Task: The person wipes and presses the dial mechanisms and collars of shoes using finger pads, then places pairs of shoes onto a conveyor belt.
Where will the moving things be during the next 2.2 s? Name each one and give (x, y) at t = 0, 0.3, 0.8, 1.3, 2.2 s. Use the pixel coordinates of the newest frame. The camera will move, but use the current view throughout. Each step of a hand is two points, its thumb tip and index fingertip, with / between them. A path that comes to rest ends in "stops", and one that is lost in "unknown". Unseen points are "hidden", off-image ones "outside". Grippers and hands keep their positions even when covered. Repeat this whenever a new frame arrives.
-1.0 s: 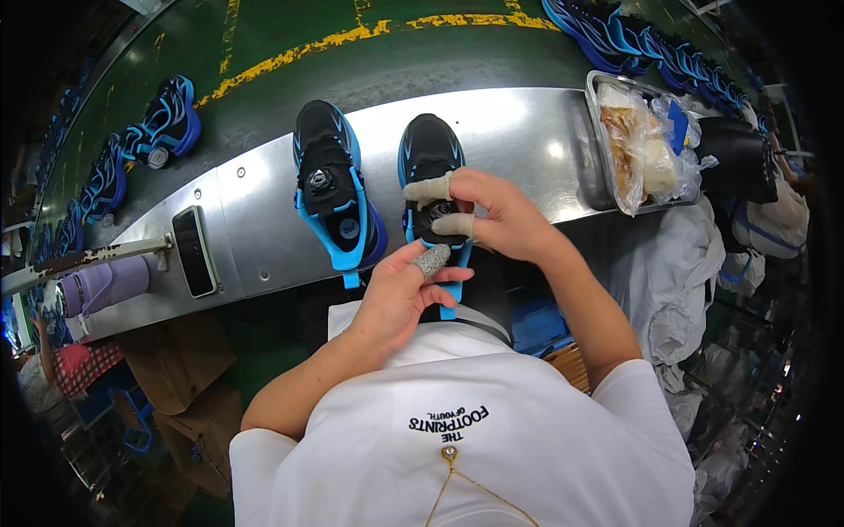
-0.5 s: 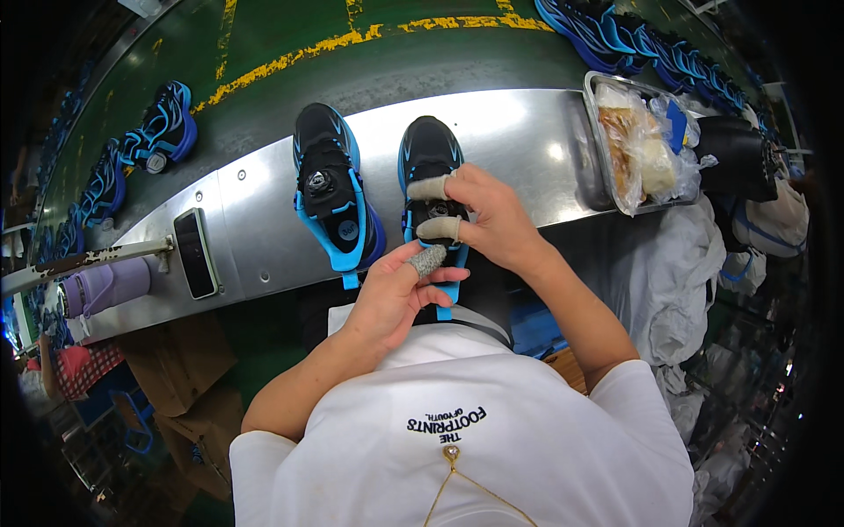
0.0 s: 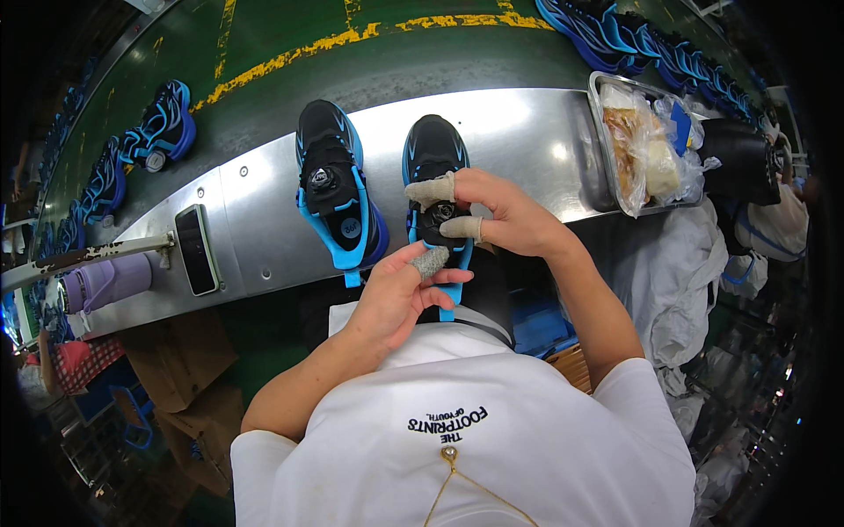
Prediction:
left hand: (433, 255)/(450, 247) (438, 250)/(454, 242) (424, 249)/(435, 247) (448, 225)/(435, 206) (429, 221)/(460, 195)
right hand: (443, 233)/(418, 197) (438, 226)/(424, 186) (473, 205)/(476, 155) (441, 245)/(439, 176) (471, 211)/(462, 169)

